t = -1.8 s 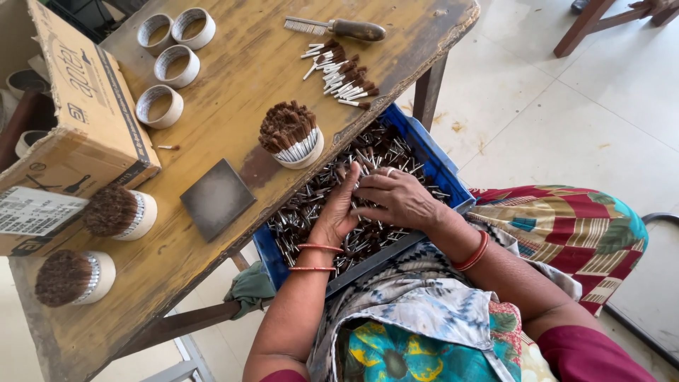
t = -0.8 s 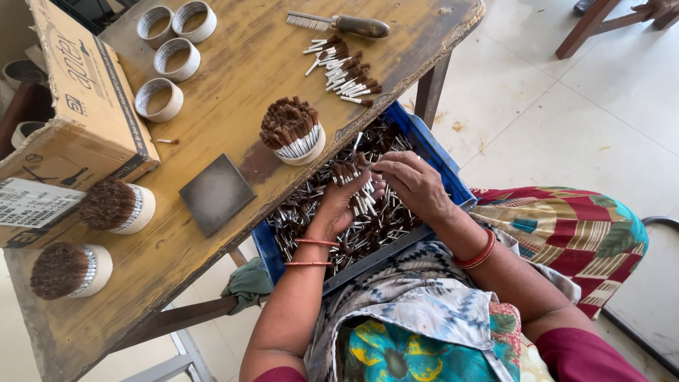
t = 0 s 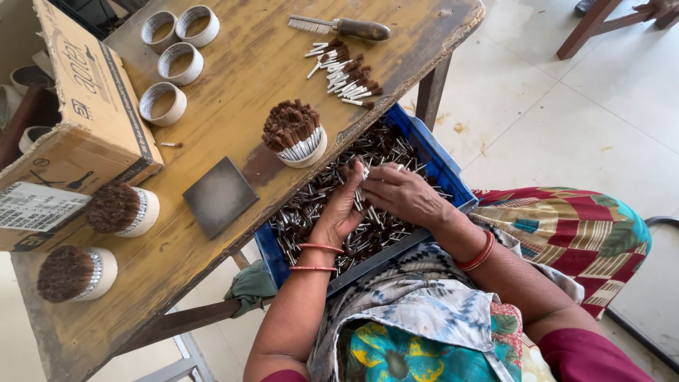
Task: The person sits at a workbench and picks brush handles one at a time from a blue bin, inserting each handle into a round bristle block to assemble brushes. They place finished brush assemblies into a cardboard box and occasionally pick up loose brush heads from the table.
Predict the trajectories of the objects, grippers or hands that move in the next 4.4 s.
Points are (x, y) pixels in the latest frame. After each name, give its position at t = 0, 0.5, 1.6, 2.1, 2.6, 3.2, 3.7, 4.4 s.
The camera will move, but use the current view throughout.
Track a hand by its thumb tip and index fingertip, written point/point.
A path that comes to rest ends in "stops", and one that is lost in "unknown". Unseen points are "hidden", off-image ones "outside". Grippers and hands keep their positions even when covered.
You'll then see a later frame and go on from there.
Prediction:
handful of small brown brushes: (358, 178) (360, 186) (360, 190) (365, 193) (357, 194) (361, 183) (361, 184) (351, 175)
left hand: (355, 168)/(367, 167) (377, 195)/(375, 180) (377, 195)/(374, 179) (377, 200)/(375, 192) (366, 181)/(370, 175) (376, 191)/(380, 174) (376, 185)/(375, 174) (367, 177)/(372, 171)
right hand: (370, 204)/(363, 186) (364, 209)/(355, 168) (375, 206)/(357, 188) (376, 204)/(360, 192) (364, 218)/(354, 185) (373, 198)/(364, 186) (393, 168)/(387, 161) (371, 204)/(365, 177)

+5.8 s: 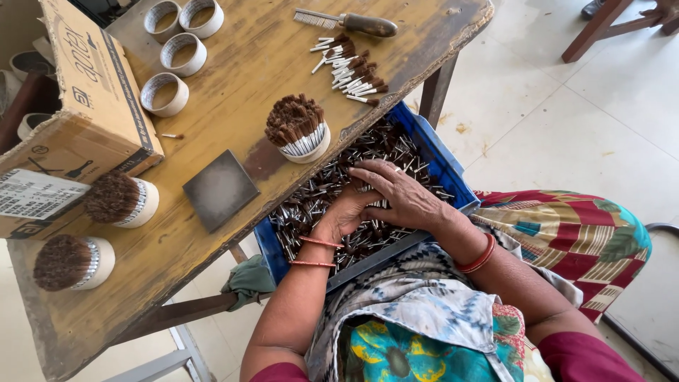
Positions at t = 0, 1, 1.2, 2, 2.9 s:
handful of small brown brushes: (361, 186) (360, 179) (362, 183) (356, 176) (375, 186)
left hand: (384, 195)/(386, 174) (382, 190)/(379, 176) (377, 182)/(375, 169) (368, 170)/(371, 163) (389, 187)/(391, 183)
right hand: (365, 219)/(352, 167) (377, 191)/(370, 182) (385, 188)/(379, 177) (369, 206)/(366, 181) (357, 339)/(349, 320)

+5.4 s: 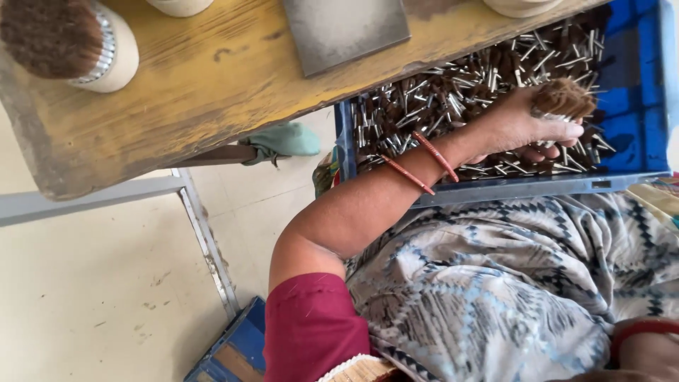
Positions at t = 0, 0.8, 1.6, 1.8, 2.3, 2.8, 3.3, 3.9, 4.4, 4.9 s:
handful of small brown brushes: (560, 108) (534, 101) (583, 107) (572, 108) (528, 87) (577, 105) (575, 106) (573, 111) (527, 75) (523, 72)
left hand: (580, 131)/(582, 120) (564, 133)/(582, 102) (585, 123)/(634, 35) (566, 120)/(600, 70) (553, 93)/(562, 78) (574, 125)/(606, 64) (575, 131)/(614, 68) (581, 142)/(642, 43) (557, 70)/(556, 63) (556, 71)/(552, 68)

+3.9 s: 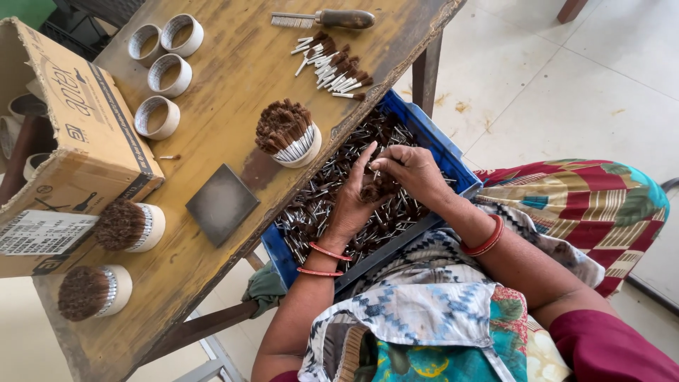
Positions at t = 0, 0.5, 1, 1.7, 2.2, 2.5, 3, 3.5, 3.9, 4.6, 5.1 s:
handful of small brown brushes: (376, 185) (347, 179) (345, 178) (349, 177) (333, 173) (322, 169) (297, 162) (209, 147) (222, 129) (190, 130) (228, 135)
left hand: (395, 196)/(370, 142) (356, 169)/(358, 163) (356, 169)/(360, 166) (363, 172)/(365, 166) (382, 188)/(383, 173) (360, 182)/(362, 159) (319, 170)/(277, 110) (235, 138)/(237, 131) (234, 120)/(244, 124) (206, 119)/(215, 117) (267, 141)/(211, 81)
right hand: (376, 163)/(377, 164) (374, 233)/(367, 222) (391, 277)/(386, 273) (410, 285)/(404, 282) (363, 232)/(333, 182) (343, 218)/(306, 176) (304, 181)/(285, 148) (269, 145)/(265, 134) (266, 143)/(258, 134) (256, 154)/(224, 94) (236, 136)/(216, 120)

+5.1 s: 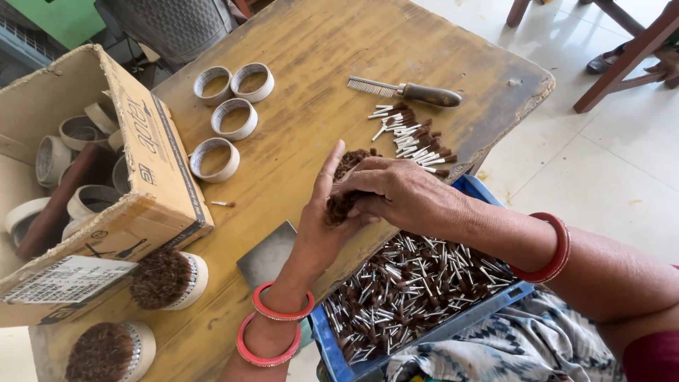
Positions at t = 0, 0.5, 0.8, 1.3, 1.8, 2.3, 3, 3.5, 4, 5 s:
handful of small brown brushes: (342, 205) (312, 188) (320, 190) (324, 189) (342, 213) hidden hidden hidden hidden hidden
white ring packed with brushes: (354, 168) (354, 168) (354, 168) (354, 168) (354, 168) (367, 184) (362, 186) (353, 177) stops
large bunch of white-stemmed brushes: (423, 146) (423, 146) (423, 146) (423, 146) (423, 146) (423, 146) (423, 146) (423, 146) (405, 146) (350, 179)
left hand: (378, 215)/(327, 145) (324, 177)/(332, 183) (335, 181)/(345, 186) (344, 187)/(352, 181) (365, 202)/(352, 176) (395, 228)/(342, 148) (394, 215)/(338, 146) (378, 203)/(322, 147) (370, 188)/(318, 144) (367, 194)/(350, 162)
right hand: (357, 210)/(339, 190) (378, 206)/(373, 197) (387, 223)/(376, 214) (372, 223)/(355, 157) (347, 241)/(328, 201) (401, 206)/(385, 204) (383, 213)/(368, 195) (434, 186)/(410, 135) (432, 146)/(423, 138) (376, 179)/(363, 166)

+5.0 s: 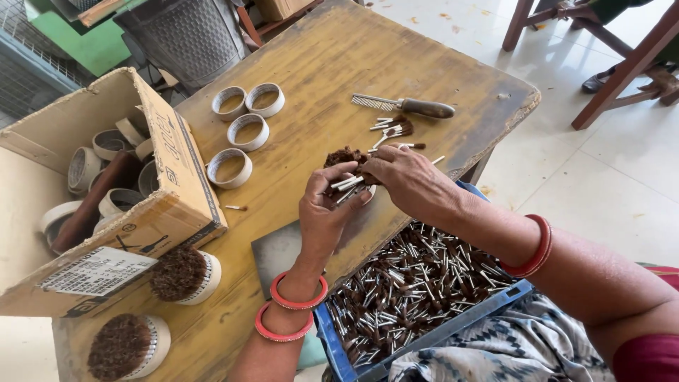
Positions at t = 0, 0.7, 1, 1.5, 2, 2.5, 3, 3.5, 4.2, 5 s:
white ring packed with brushes: (348, 173) (348, 173) (348, 173) (348, 173) (356, 183) (361, 183) (352, 179) (350, 182) (350, 172) (346, 180)
large bunch of white-stemmed brushes: (351, 181) (341, 184) (344, 181) (383, 171) (373, 173) (373, 164) hidden hidden hidden hidden
small bunch of white-stemmed brushes: (392, 127) (392, 127) (392, 127) (392, 127) (392, 127) (392, 127) (392, 127) (392, 129) (362, 181) (381, 175)
left hand: (367, 195)/(351, 165) (325, 175)/(337, 172) (333, 180)/(340, 169) (343, 185)/(325, 162) (379, 213)/(334, 151) (382, 210)/(333, 150) (373, 207)/(319, 153) (372, 197)/(319, 156) (364, 192)/(345, 164) (369, 203)/(318, 149)
right hand: (375, 181)/(363, 169) (349, 183)/(340, 175) (352, 178)/(347, 171) (388, 191)/(382, 192) (381, 204)/(370, 203) (378, 193)/(364, 194) (378, 191)/(357, 146) (409, 131)/(389, 122) (375, 181)/(372, 174) (398, 194)/(384, 198)

